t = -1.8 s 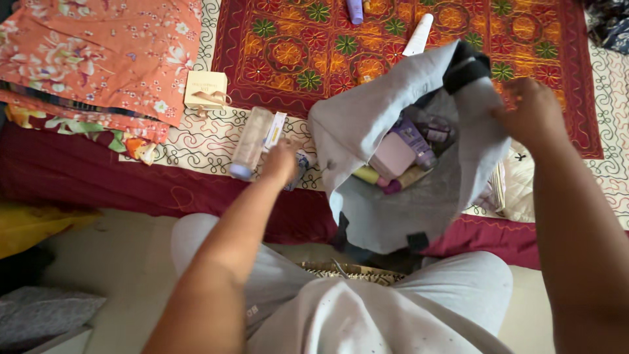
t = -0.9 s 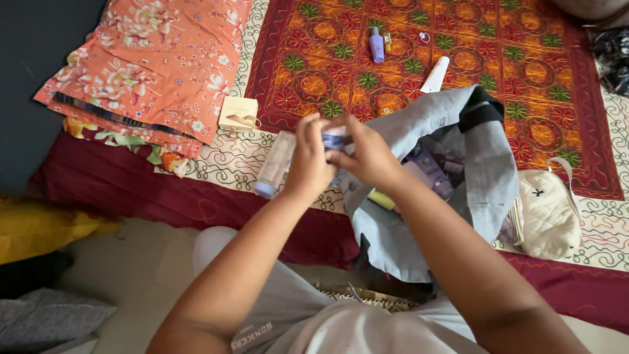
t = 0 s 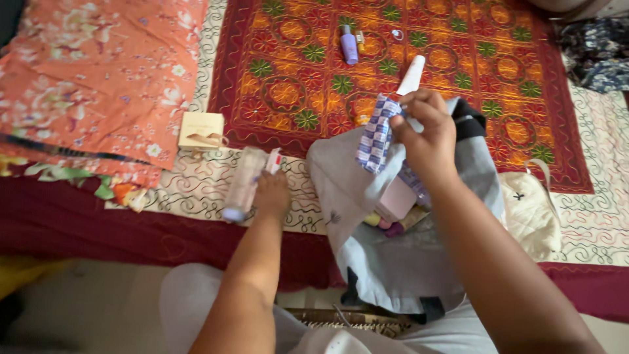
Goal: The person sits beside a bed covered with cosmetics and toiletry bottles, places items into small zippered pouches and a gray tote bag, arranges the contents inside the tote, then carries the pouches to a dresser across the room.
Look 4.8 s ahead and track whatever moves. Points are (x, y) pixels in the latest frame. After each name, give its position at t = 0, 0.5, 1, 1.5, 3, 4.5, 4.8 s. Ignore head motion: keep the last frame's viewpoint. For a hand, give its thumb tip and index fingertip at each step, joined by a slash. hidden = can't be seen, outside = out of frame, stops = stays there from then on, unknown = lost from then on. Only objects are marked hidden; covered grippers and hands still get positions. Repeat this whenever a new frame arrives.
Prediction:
gray tote bag with black handles: (403, 211) (403, 211) (403, 211) (416, 196) (274, 191) (297, 205) (298, 206)
blue and white checkered packet: (377, 134) (419, 146) (516, 179) (376, 205) (297, 203) stops
slim white carton: (272, 164) (332, 127) (535, 136) hidden (280, 176) stops
left hand: (282, 180)/(280, 163) (325, 151)/(315, 123) (384, 206)/(393, 190) (338, 152)/(344, 139) (189, 152)/(192, 111) (220, 160)/(226, 126) (330, 187)/(333, 173)
right hand: (393, 119)/(399, 116) (412, 126)/(405, 117) (487, 145)/(479, 139) (355, 200)/(347, 190) (441, 154)/(442, 147) (405, 140)/(400, 139) (396, 153)/(403, 138)

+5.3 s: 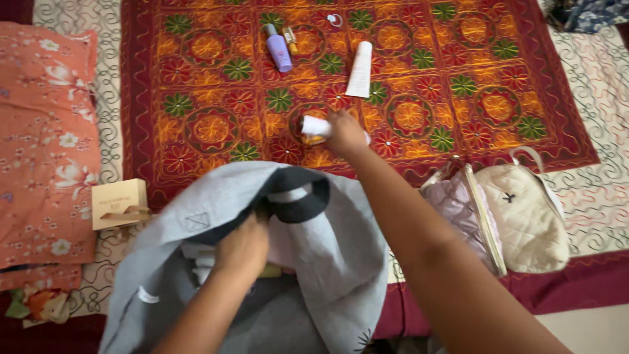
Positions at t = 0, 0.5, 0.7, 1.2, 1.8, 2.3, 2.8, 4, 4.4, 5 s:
gray tote bag with black handles: (251, 261) (267, 262) (264, 257) (273, 248) (280, 248) (280, 248) (280, 248) (280, 248) (285, 234) (285, 233)
white bottle with dark cap: (316, 126) (339, 117) (339, 188) hidden hidden hidden hidden hidden (207, 285) (207, 285)
small amber vial: (313, 140) (332, 146) (323, 227) hidden hidden hidden hidden hidden hidden hidden
white squeeze tube: (360, 70) (360, 70) (360, 70) (360, 70) (360, 70) (367, 74) (274, 26) (325, 127) (286, 239) (235, 265)
purple bottle with gray cap: (278, 49) (278, 49) (278, 49) (278, 49) (278, 49) (278, 49) (280, 61) (335, 116) (279, 212) (229, 238)
left hand: (263, 221)/(261, 210) (280, 230)/(270, 197) (267, 205)/(264, 184) (252, 180)/(260, 168) (332, 147)/(314, 124) (325, 171)/(283, 130) (326, 173)/(285, 131) (318, 167)/(310, 148) (232, 165)/(240, 144) (207, 159)/(209, 156)
right hand: (331, 140)/(330, 124) (326, 135)/(331, 127) (323, 222)/(311, 195) (246, 247)/(224, 218) (364, 92)/(363, 87) (358, 89)/(381, 66) (279, 54)/(287, 39) (329, 168)/(321, 149) (321, 259)/(313, 235) (272, 251)/(260, 225)

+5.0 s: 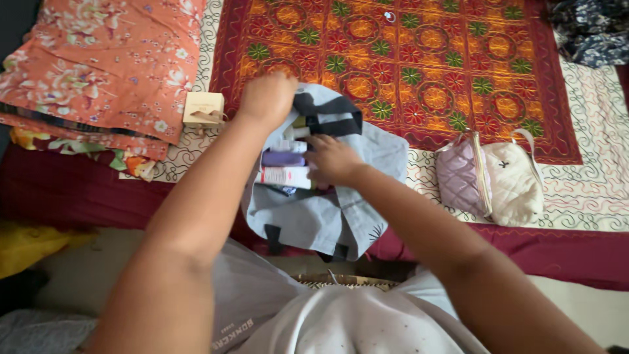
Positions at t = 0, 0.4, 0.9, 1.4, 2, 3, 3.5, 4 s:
gray tote bag with black handles: (319, 175) (316, 176) (330, 125) (378, 119) (377, 135) (378, 144) (378, 144) (379, 138)
clear bottle with blue cap: (246, 153) (246, 153) (246, 153) (246, 153) (246, 153) (241, 104) (415, 68) (392, 113)
white squeeze tube: (286, 176) (354, 155) stops
purple bottle with gray cap: (283, 158) (353, 129) stops
left hand: (286, 89)/(286, 89) (260, 162)/(255, 150) (234, 68)/(228, 66) (277, 60)/(279, 56) (298, 78)/(288, 82) (242, 114)/(243, 122) (379, 38)/(364, 43) (331, 76)/(324, 69)
right hand: (311, 180)/(304, 158) (350, 189)/(353, 149) (445, 84)/(444, 58) (494, 84)/(502, 73) (417, 102)/(417, 85) (353, 114)/(346, 94) (380, 104)/(414, 48) (370, 134)/(389, 96)

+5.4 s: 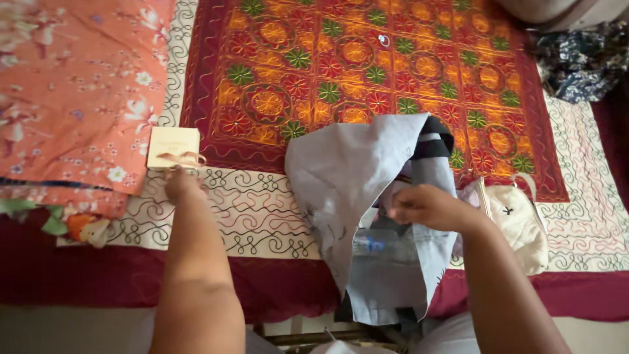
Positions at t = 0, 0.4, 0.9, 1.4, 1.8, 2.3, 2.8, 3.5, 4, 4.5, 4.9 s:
gray tote bag with black handles: (374, 211) (374, 211) (374, 211) (374, 211) (374, 211) (375, 205) (379, 185) (369, 213) (376, 201) (373, 188) (377, 195)
cream gift box with ribbon: (174, 148) (178, 147) (206, 120) (480, 173) (408, 229) (459, 216) stops
left hand: (177, 158)/(178, 165) (160, 157)/(163, 164) (194, 107)/(191, 101) (389, 138)/(390, 142) (369, 182)/(371, 173) (307, 152)/(308, 142) (240, 89)/(249, 86) (345, 277)/(350, 238) (289, 186)/(290, 188) (247, 145)/(252, 147) (280, 201)/(290, 200)
right hand: (393, 216)/(400, 220) (399, 215)/(401, 213) (401, 189)/(397, 187) (439, 154)/(420, 138) (368, 199)/(376, 179) (424, 217)/(418, 202) (526, 171)/(497, 164) (447, 192)/(453, 151) (468, 205)/(464, 199) (497, 192)/(488, 164) (482, 145)/(472, 121)

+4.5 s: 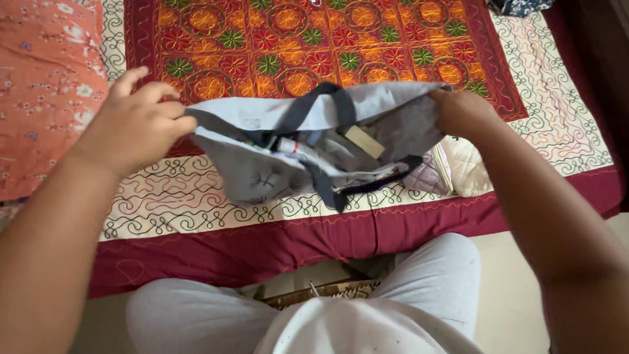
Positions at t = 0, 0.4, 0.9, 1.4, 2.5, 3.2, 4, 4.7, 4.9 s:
gray tote bag with black handles: (314, 143) (318, 148) (319, 140) (321, 158) (317, 155) (319, 140) (321, 143) (315, 152) (316, 151)
lilac quilted pouch: (429, 171) (429, 171) (429, 171) (421, 153) (303, 183) (296, 144) (276, 144) (290, 143) (290, 143)
cream quilted pouch with bows: (468, 167) (468, 167) (468, 167) (468, 167) (468, 167) (468, 167) (468, 167) (468, 167) (465, 150)
left hand: (173, 126)/(181, 127) (214, 170)/(227, 168) (205, 177)/(220, 165) (228, 182)/(241, 178) (237, 151)/(238, 149) (223, 93)/(229, 76) (265, 168)/(237, 123) (273, 173)/(239, 126) (274, 170)/(238, 120)
right hand: (442, 122)/(431, 97) (417, 78)/(403, 57) (442, 81)/(449, 54) (425, 151)/(431, 149) (318, 179)/(305, 171) (301, 125)/(299, 112) (274, 143)/(275, 136) (467, 114)/(484, 112) (453, 154)/(494, 138)

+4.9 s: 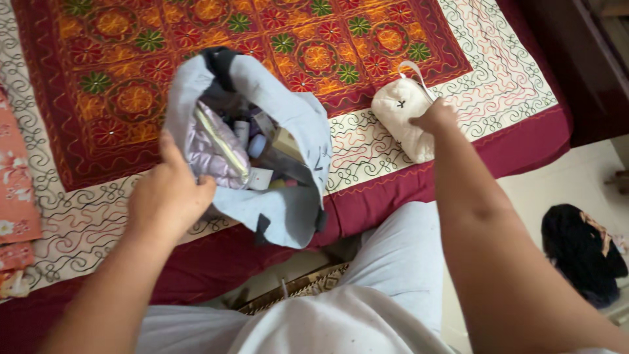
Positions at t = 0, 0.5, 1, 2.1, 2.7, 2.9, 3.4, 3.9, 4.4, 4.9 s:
gray tote bag with black handles: (251, 148) (250, 147) (246, 164) (234, 133) (245, 134) (240, 135) (247, 136) (249, 133) (254, 130) (263, 142)
cream quilted pouch with bows: (406, 118) (398, 118) (236, 123) (164, 118) (160, 152) stops
left hand: (207, 177)/(155, 131) (195, 146)/(157, 123) (181, 110)/(170, 103) (173, 99)/(165, 89) (191, 113)/(194, 103) (164, 124)/(166, 122) (112, 119)/(115, 91) (308, 213)/(286, 195) (327, 210)/(349, 192) (215, 181)/(215, 181)
right hand: (405, 121)/(442, 98) (405, 109)/(413, 107) (335, 78)/(325, 63) (254, 98)/(258, 96) (295, 111)/(288, 104) (308, 107)/(303, 94) (368, 103)/(360, 96) (316, 128)/(316, 125) (349, 116)/(342, 110) (336, 106)/(329, 79)

